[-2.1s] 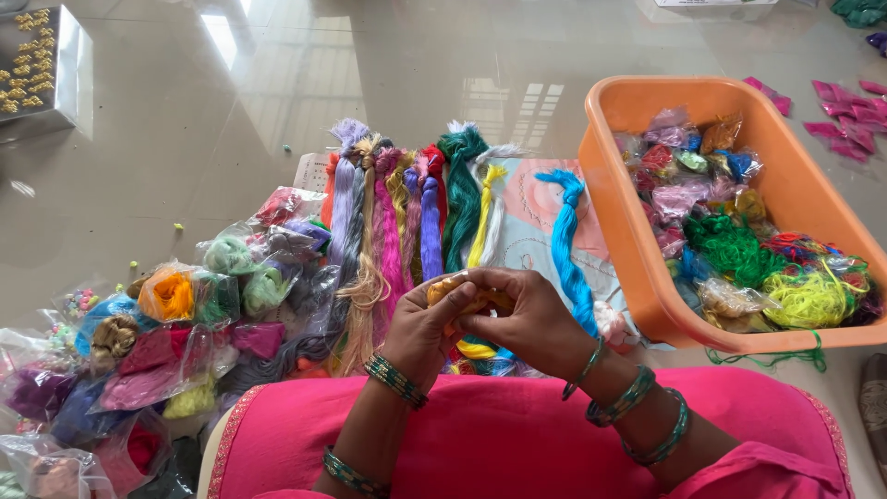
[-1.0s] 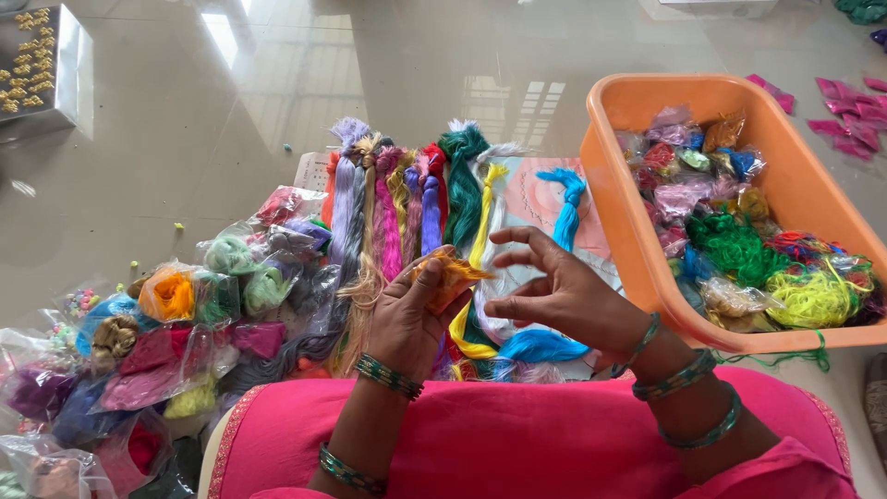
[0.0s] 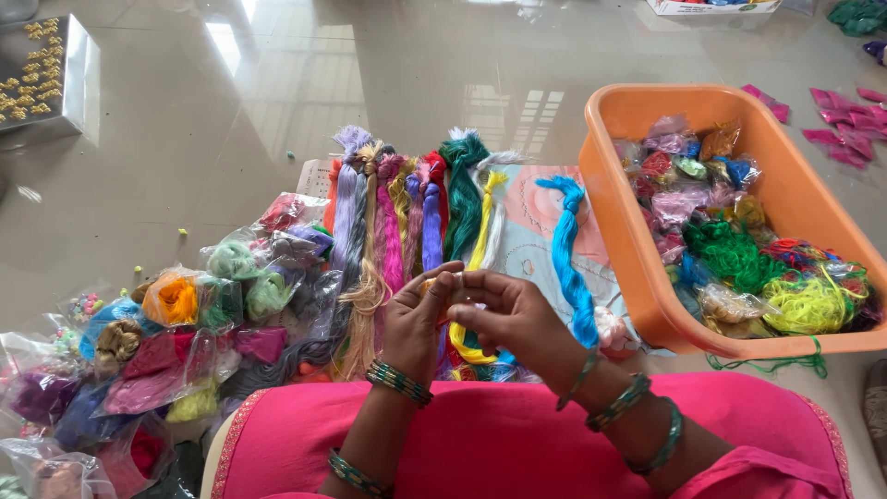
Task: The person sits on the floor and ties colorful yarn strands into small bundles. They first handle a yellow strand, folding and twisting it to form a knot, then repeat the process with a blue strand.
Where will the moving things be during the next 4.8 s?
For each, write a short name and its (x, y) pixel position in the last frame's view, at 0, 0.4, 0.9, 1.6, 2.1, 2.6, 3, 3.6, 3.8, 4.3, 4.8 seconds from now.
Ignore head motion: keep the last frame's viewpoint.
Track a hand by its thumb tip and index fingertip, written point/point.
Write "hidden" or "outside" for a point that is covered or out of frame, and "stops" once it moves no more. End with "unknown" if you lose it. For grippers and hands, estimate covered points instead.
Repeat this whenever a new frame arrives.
small clear bag of golden-yellow thread: (446, 294) (457, 288) (456, 287) (460, 282) (463, 289) (460, 295) (467, 307) (460, 306) (461, 298) (465, 313) (464, 296)
left hand: (441, 277)/(458, 265) (458, 295)/(463, 279) (455, 287)/(463, 277) (453, 288)/(459, 271) (457, 289)/(466, 273) (451, 292)/(465, 282) (463, 301)/(472, 285) (460, 302)/(471, 281) (456, 298)/(467, 278) (465, 304)/(474, 276) (460, 295)/(472, 268)
right hand: (462, 306)/(450, 287) (479, 293)/(468, 270) (472, 307)/(458, 269) (494, 272)/(482, 267) (486, 280)/(483, 273) (458, 327)/(447, 292) (461, 326)/(457, 309) (459, 337)/(450, 297) (460, 332)/(453, 291) (458, 344)/(451, 306) (476, 325)/(472, 284)

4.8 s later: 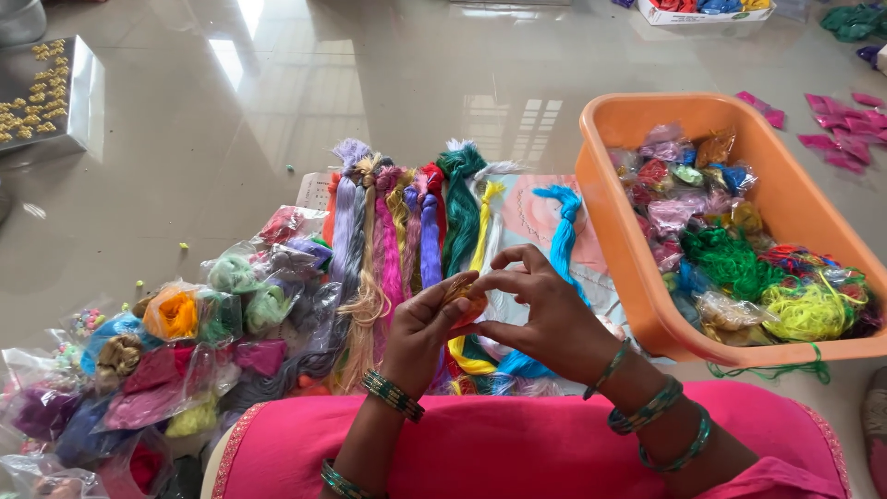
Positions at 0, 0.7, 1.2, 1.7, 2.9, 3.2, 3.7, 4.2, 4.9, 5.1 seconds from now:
small clear bag of golden-yellow thread: (466, 302) (464, 311) (464, 316) (463, 305) (472, 303) (462, 314) (143, 421) (216, 434) stops
left hand: (461, 301)/(473, 274) (445, 288)/(472, 275) (445, 288)/(476, 277) (441, 283)/(471, 272) (456, 292)/(458, 288) (446, 293)/(449, 293) (119, 408)/(117, 402) (198, 437)/(193, 429) (451, 310)/(450, 305) (443, 311)/(446, 310)
right hand: (478, 331)/(473, 290) (483, 325)/(480, 299) (481, 323)/(483, 306) (462, 331)/(456, 301) (472, 323)/(469, 298) (505, 287)/(499, 264) (517, 301)/(512, 290) (522, 304)/(520, 291) (624, 222)/(619, 222) (571, 245)/(570, 243)

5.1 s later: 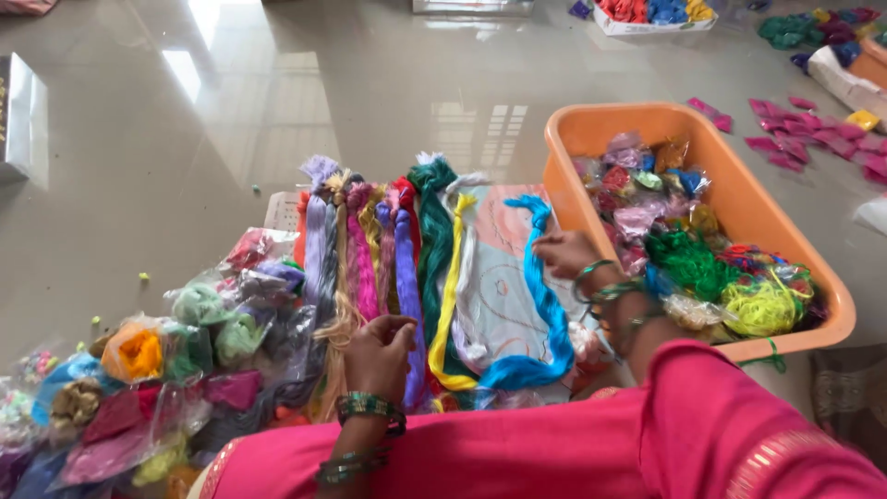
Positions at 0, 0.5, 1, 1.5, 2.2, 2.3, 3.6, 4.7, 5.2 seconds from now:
bright blue thread skein: (553, 310) (543, 305) (460, 301) (415, 380) (449, 333) (450, 329) (450, 334) (442, 330) (453, 330)
left hand: (411, 327)/(414, 326) (432, 321)/(433, 319) (391, 288)/(411, 288) (404, 299)/(415, 301) (423, 337)/(404, 290) (423, 337)/(406, 290) (403, 309)/(423, 309) (420, 308)/(428, 303) (466, 344)/(448, 296)
right hand: (538, 251)/(536, 248) (503, 250)/(516, 229) (461, 217)/(440, 221) (459, 307)/(443, 304) (459, 287)/(448, 283) (470, 283)/(462, 278) (455, 342)/(446, 325) (455, 323)/(444, 310) (467, 309)/(454, 292)

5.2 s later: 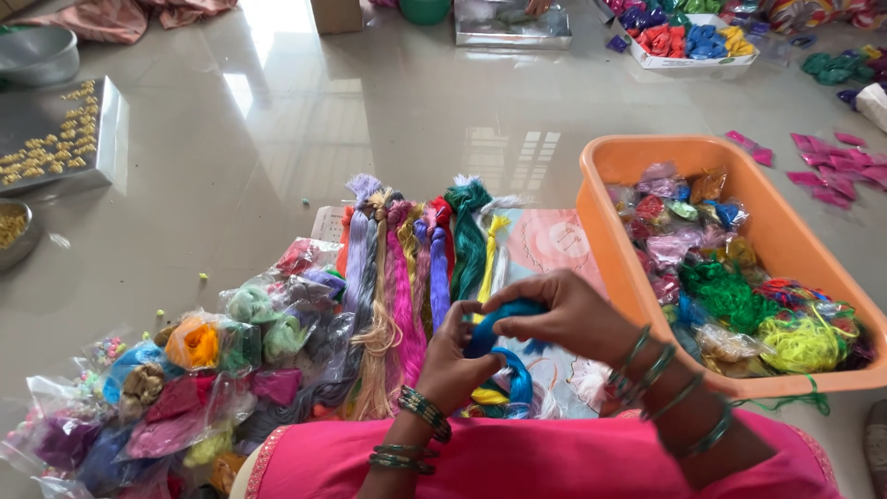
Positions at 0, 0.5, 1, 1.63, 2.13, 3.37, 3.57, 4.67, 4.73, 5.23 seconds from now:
bright blue thread skein: (492, 340) (565, 330) (518, 230) (550, 293) (565, 262) (641, 440) (578, 410) (504, 392) (492, 388) (544, 286)
left hand: (501, 357)/(484, 310) (523, 344)/(442, 211) (460, 290)/(461, 272) (504, 334)/(426, 196) (498, 353)/(504, 371) (486, 377)/(487, 383) (474, 367)/(479, 369) (405, 316)/(419, 309) (392, 316)/(406, 310) (342, 323)/(351, 326)
right hand: (505, 322)/(492, 305) (556, 244)/(524, 219) (653, 116)/(627, 78) (584, 168)/(556, 125) (727, 157)/(699, 126) (780, 490)/(777, 417) outside/(654, 426) (631, 439)/(626, 418) (629, 443)/(624, 422) (779, 252)/(762, 220)

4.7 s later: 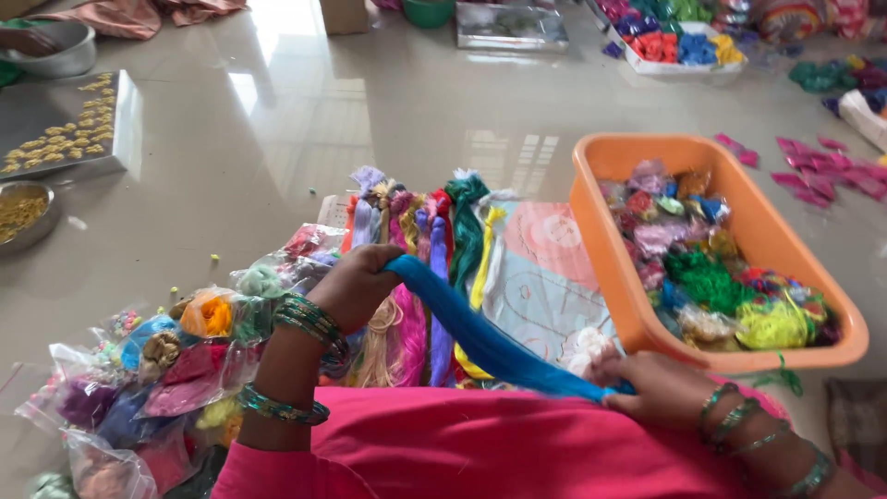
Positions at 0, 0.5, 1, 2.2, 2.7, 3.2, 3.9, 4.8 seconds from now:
bright blue thread skein: (488, 344) (536, 257) (468, 297) (641, 227) (499, 339) (621, 217) (490, 296) (482, 313)
left hand: (402, 275)/(414, 271) (355, 292)/(363, 295) (540, 269)/(535, 202) (437, 338)/(436, 361) (297, 252)/(308, 254) (501, 345)/(525, 376) (478, 299)/(491, 307) (490, 312)/(502, 311)
right hand: (609, 399)/(605, 382) (735, 223)/(722, 197) (503, 249)/(467, 222) unknown

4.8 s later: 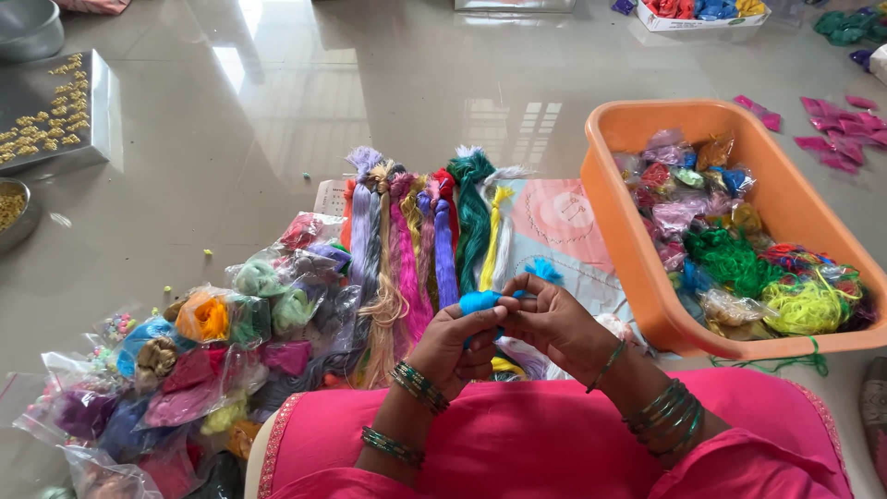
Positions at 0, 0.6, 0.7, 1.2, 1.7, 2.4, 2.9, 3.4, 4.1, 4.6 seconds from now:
bright blue thread skein: (485, 308) (492, 304) (490, 306) (489, 305) (488, 306) (488, 338) (491, 333) (491, 300) (483, 317) (484, 297)
left hand: (494, 308)/(508, 305) (487, 309)/(486, 321) (488, 310)/(486, 324) (485, 313)/(477, 323) (481, 319)/(471, 320) (490, 364)/(477, 371) (489, 356)/(478, 364) (486, 315)/(481, 301) (477, 349)/(478, 349) (474, 308)/(478, 305)
right hand: (511, 307)/(507, 295) (516, 289)/(514, 275) (515, 294)/(514, 280) (509, 319)/(498, 308) (499, 327)/(499, 319) (492, 371)/(484, 351) (497, 355)/(501, 345) (497, 318)/(504, 297) (486, 351)/(485, 341) (513, 289)/(503, 287)

